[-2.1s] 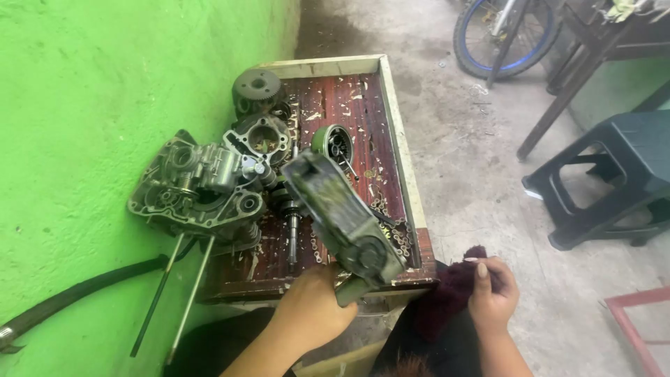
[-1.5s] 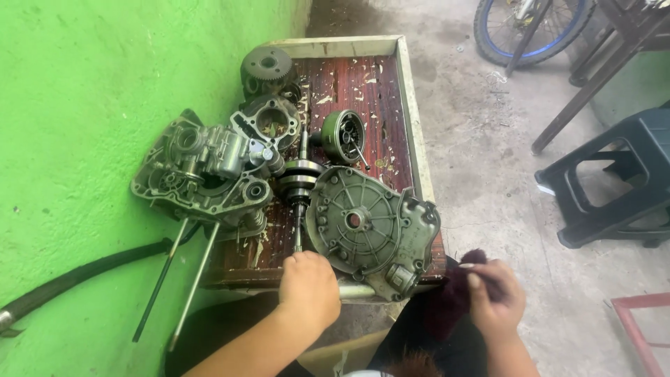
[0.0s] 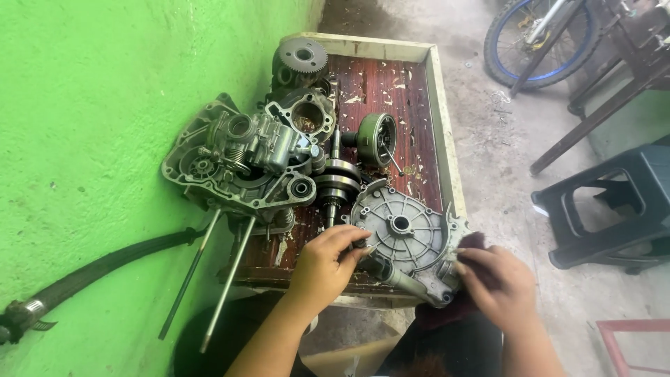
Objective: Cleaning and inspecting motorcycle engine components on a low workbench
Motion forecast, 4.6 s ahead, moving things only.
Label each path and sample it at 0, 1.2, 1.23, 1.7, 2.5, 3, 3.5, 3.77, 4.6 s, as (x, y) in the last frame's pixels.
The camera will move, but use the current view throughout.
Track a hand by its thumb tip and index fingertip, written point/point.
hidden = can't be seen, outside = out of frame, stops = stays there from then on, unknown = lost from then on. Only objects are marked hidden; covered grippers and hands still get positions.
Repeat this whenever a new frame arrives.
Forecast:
gray ribbed metal engine cover: (403, 239) (402, 234) (403, 236) (406, 245) (405, 246) (408, 248) (397, 240) (400, 243) (402, 259)
maroon cleaning rag: (461, 283) (547, 239) (561, 239) (453, 220) (416, 192) (430, 185) (454, 229) (459, 229) (450, 221)
left hand: (365, 253)/(369, 232) (383, 301)/(380, 299) (383, 304)/(381, 300) (382, 305)/(382, 299) (373, 309)/(377, 300) (375, 311)/(378, 298) (379, 306)/(380, 293) (378, 305)/(378, 294) (384, 311)/(382, 297)
right hand: (457, 269)/(462, 253) (631, 215)/(633, 214) (643, 219)/(644, 214) (465, 242)/(454, 218) (437, 208)/(427, 196) (443, 205)/(440, 193) (407, 260)/(384, 227) (423, 286)/(419, 281) (370, 246)/(347, 236)

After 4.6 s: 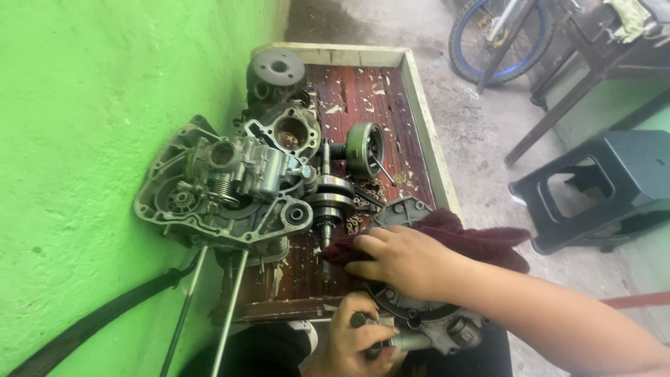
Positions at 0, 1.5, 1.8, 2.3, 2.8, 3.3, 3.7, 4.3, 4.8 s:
gray ribbed metal engine cover: (410, 285) (417, 267) (414, 270) (406, 268) (419, 278) (415, 277) (415, 280) (413, 273) (414, 271)
maroon cleaning rag: (455, 239) (474, 212) (656, 310) outside outside outside outside (489, 339) (461, 295)
left hand: (399, 346)/(395, 330) (377, 319)/(377, 310) (371, 314)/(374, 305) (365, 297)/(364, 287) (375, 302)/(371, 292) (372, 303)/(366, 285) (376, 308)/(371, 291) (375, 292)/(368, 290) (411, 288)/(400, 279)
right hand: (374, 274)/(348, 264) (495, 203)/(474, 185) outside outside outside outside outside (491, 321)/(478, 301) (454, 299)/(458, 273)

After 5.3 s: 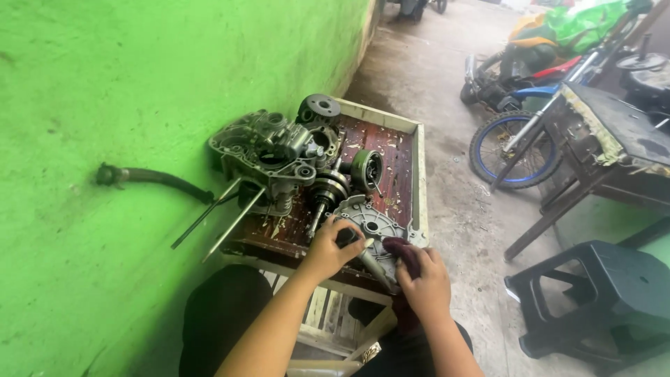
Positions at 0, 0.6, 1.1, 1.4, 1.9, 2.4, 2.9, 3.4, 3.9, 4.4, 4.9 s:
gray ribbed metal engine cover: (373, 235) (373, 238) (376, 237) (372, 235) (372, 233) (363, 243) (364, 244) (360, 247) stops
maroon cleaning rag: (403, 260) (404, 263) (406, 261) (403, 258) (402, 257) (399, 265) (423, 260) (532, 250) (423, 264) (436, 275) (385, 256)
left hand: (368, 242)/(361, 237) (367, 246)/(361, 238) (367, 246)/(362, 238) (366, 242)/(360, 238) (365, 240)/(360, 235) (362, 300)/(361, 279) (360, 312)/(358, 287) (365, 314)/(359, 288) stops
right hand: (401, 264)/(408, 249) (399, 267)/(408, 251) (401, 266)/(411, 250) (402, 265)/(410, 249) (397, 263)/(407, 247) (397, 276)/(403, 259) (432, 250)/(433, 241) (552, 241)/(575, 233) (428, 245)/(421, 233) (442, 259)/(427, 246) (384, 269)/(384, 254)

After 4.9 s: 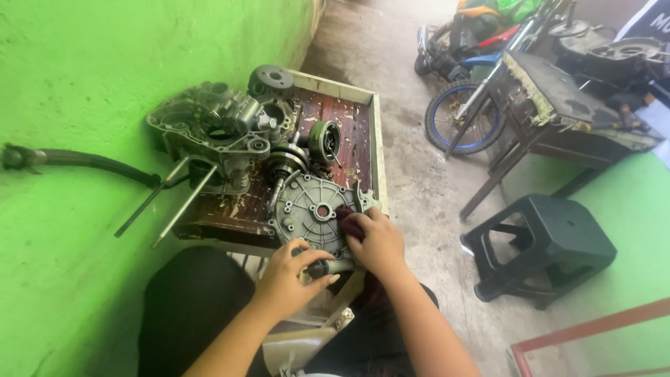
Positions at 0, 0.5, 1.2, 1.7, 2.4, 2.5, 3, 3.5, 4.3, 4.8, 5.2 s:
gray ribbed metal engine cover: (321, 220) (323, 224) (318, 230) (317, 232) (318, 245) (320, 241) (317, 235) (322, 236) (325, 243) (325, 239) (330, 235)
maroon cleaning rag: (351, 224) (353, 226) (349, 228) (350, 214) (374, 252) (373, 253) (374, 259) (380, 260) (375, 286) (365, 246) (366, 248)
left hand: (333, 279)/(328, 261) (338, 279)/(333, 261) (331, 299)/(328, 280) (332, 302)/(325, 284) (338, 313)/(331, 294) (338, 312)/(331, 292) (340, 315)/(333, 290) (342, 313)/(332, 293) (345, 314)/(334, 294) (347, 307)/(336, 283) (335, 314)/(323, 256)
right hand: (350, 237)/(349, 222) (353, 234)/(354, 226) (350, 240)/(352, 223) (349, 218)/(343, 196) (306, 229)/(297, 206) (304, 241)/(296, 220) (311, 264)/(302, 251) (324, 270)/(316, 258) (353, 256)/(338, 240) (362, 217)/(352, 204) (349, 212)/(347, 203)

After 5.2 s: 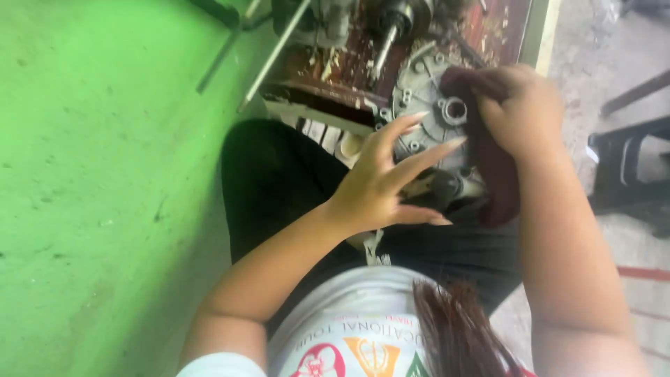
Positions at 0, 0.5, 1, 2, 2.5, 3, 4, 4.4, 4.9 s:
gray ribbed metal engine cover: (445, 120) (454, 117) (452, 121) (464, 108) (460, 107) (464, 113) (455, 135) (453, 138) (445, 136)
maroon cleaning rag: (490, 147) (502, 146) (499, 150) (520, 144) (517, 144) (518, 143) (496, 159) (483, 153) (484, 158)
left hand: (444, 221)/(450, 149) (261, 127)/(262, 125) (267, 117)/(277, 114) (312, 250)/(325, 222) (389, 290)/(390, 268) (365, 254)/(387, 234) (472, 222)/(467, 189) (439, 239)/(453, 192) (308, 148)/(368, 120)
right hand: (483, 93)/(485, 78) (492, 88)/(491, 74) (491, 90)/(490, 76) (511, 69)/(523, 64) (507, 66)/(522, 65) (511, 77)/(508, 59) (489, 111)/(493, 92) (483, 117)/(486, 98) (478, 106)/(480, 94)

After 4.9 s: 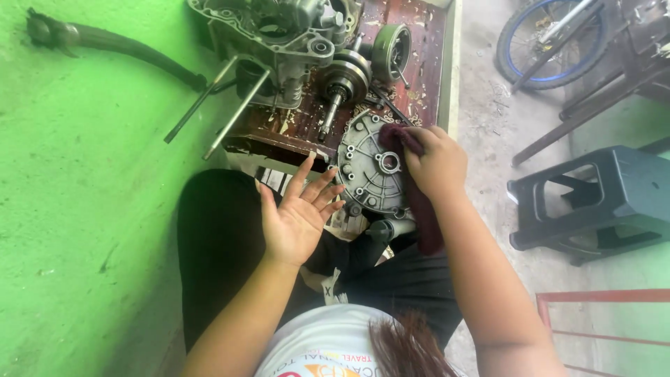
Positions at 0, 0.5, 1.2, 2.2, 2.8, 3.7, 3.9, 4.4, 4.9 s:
gray ribbed metal engine cover: (382, 171) (377, 161) (394, 148) (393, 150) (386, 152) (387, 149) (388, 143) (387, 140) (382, 141)
maroon cleaning rag: (417, 188) (421, 184) (423, 202) (413, 164) (408, 167) (412, 196) (417, 190) (413, 190) (410, 184)
left hand: (257, 184)/(312, 158) (391, 224)/(370, 188) (403, 193)/(396, 186) (396, 222)/(389, 216) (396, 231)/(392, 223) (404, 211)/(402, 201) (415, 195)/(410, 183) (413, 205)/(406, 191) (409, 206)/(404, 197)
right hand: (406, 145)/(406, 135) (402, 139)/(401, 127) (430, 228)/(423, 202) (406, 165)/(417, 130) (405, 163)/(413, 132) (412, 155)/(415, 135) (426, 141)/(430, 127) (409, 145)/(418, 116) (409, 139)/(411, 114)

